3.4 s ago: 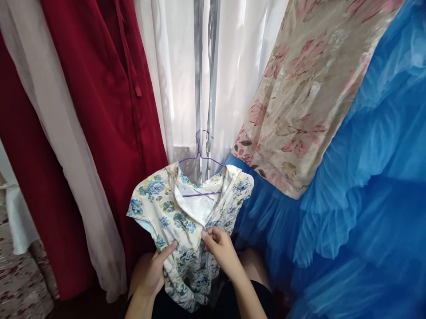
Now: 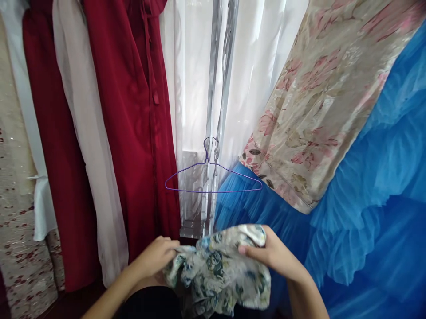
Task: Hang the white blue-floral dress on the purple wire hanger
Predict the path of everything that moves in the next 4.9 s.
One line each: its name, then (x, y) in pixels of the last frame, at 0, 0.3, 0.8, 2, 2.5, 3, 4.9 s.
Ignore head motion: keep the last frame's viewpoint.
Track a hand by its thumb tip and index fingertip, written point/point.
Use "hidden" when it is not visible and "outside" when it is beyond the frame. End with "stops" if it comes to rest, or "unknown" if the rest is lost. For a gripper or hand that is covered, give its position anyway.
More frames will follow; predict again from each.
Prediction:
white blue-floral dress: (220, 270) (197, 234) (196, 233) (205, 239) (215, 223) (203, 230) (176, 245)
purple wire hanger: (210, 174) (210, 174) (220, 175) (215, 174) (209, 167) (206, 169) (207, 188)
left hand: (177, 254)/(174, 259) (152, 212)/(156, 212) (179, 174)/(180, 172) (194, 171)/(193, 177) (180, 165)/(179, 168) (168, 176)/(166, 182) unknown
right hand: (236, 250)/(239, 244) (213, 195)/(215, 196) (221, 197)/(226, 205) (255, 204)/(267, 179) (260, 182)/(253, 191) unknown

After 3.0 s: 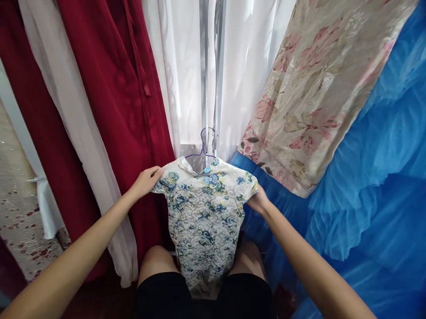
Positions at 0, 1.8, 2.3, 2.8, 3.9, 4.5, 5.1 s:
white blue-floral dress: (205, 220) (178, 236) (199, 211) (204, 218) (209, 219) (214, 211) (215, 216)
purple wire hanger: (204, 161) (204, 179) (215, 158) (208, 178) stops

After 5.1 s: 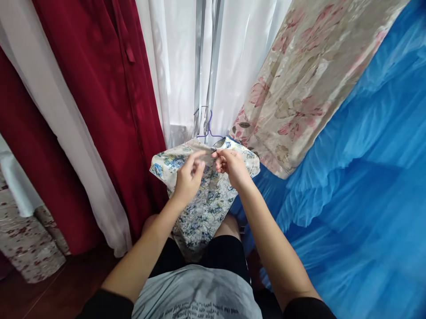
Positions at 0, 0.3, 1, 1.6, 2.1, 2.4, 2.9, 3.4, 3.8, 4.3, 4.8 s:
white blue-floral dress: (205, 193) (202, 195) (210, 187) (216, 183) (218, 183) (219, 190) (220, 201) (225, 247) (199, 207) (196, 198) (206, 192)
purple wire hanger: (208, 140) (208, 140) (208, 140) (208, 140) (208, 140) (208, 140) (208, 140) (208, 140) (208, 140) (211, 156) (206, 149)
left hand: (204, 167)/(207, 159) (210, 145)/(212, 149) (162, 191)/(163, 190) (199, 206)/(197, 209) (212, 192)/(213, 195) (213, 196)/(214, 198) (212, 199)/(214, 188) unknown
right hand: (217, 150)/(213, 158) (212, 158)/(210, 167) (230, 185)/(231, 191) (226, 193)/(226, 196) (219, 176)/(220, 164) (210, 181)/(208, 192) (220, 203)/(218, 207) (230, 240)/(237, 238) (226, 179)/(223, 172) (230, 180)/(225, 164) (248, 160)/(246, 165)

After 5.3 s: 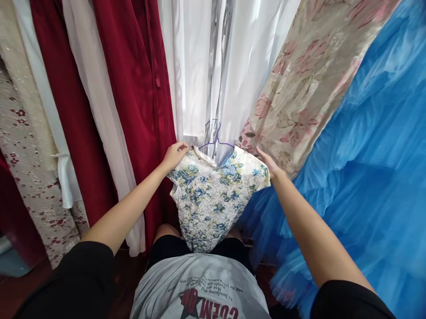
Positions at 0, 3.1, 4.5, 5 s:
white blue-floral dress: (213, 195) (197, 194) (201, 194) (199, 189)
purple wire hanger: (217, 151) (207, 147) stops
left hand: (189, 149)/(189, 150) (160, 201)/(169, 194) (203, 169)/(207, 165) (169, 137)/(172, 138)
right hand: (252, 148)/(240, 160) (210, 204)/(213, 211) (214, 152)/(214, 158) (206, 173)/(207, 180)

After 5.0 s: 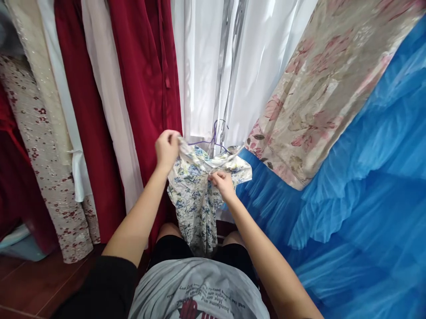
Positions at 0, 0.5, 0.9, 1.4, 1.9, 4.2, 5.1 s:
white blue-floral dress: (203, 191) (220, 206) (212, 229) (233, 222) (214, 198) (214, 196) (214, 187)
purple wire hanger: (213, 148) (213, 148) (213, 148) (213, 148) (213, 148) (217, 147) (207, 137)
left hand: (176, 136)/(178, 138) (192, 190)/(192, 194) (218, 188)/(219, 191) (218, 227)/(212, 229) (191, 187)/(194, 189) (189, 140)/(190, 145) (189, 145)/(189, 148)
right hand: (211, 175)/(212, 181) (238, 198)/(236, 204) (221, 198)/(211, 210) (250, 192)/(252, 193) (231, 158)/(233, 157) (239, 161)/(233, 165) (239, 134)/(237, 132)

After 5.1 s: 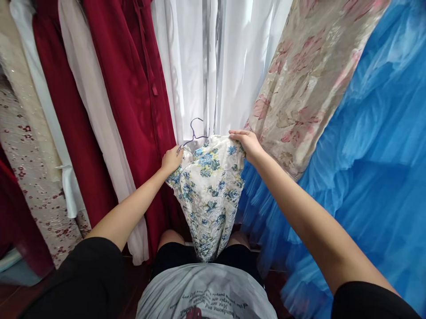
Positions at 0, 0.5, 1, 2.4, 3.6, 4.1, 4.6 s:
white blue-floral dress: (210, 191) (136, 231) (209, 185) (209, 194) (210, 193) (213, 195) (224, 199)
purple wire hanger: (195, 142) (165, 174) (225, 143) (213, 154) stops
right hand: (228, 136)/(226, 134) (209, 186)/(208, 156) (243, 170)/(250, 162) (215, 213)/(217, 217) (229, 155)/(228, 157) (224, 175)/(226, 180) (231, 196)/(232, 197)

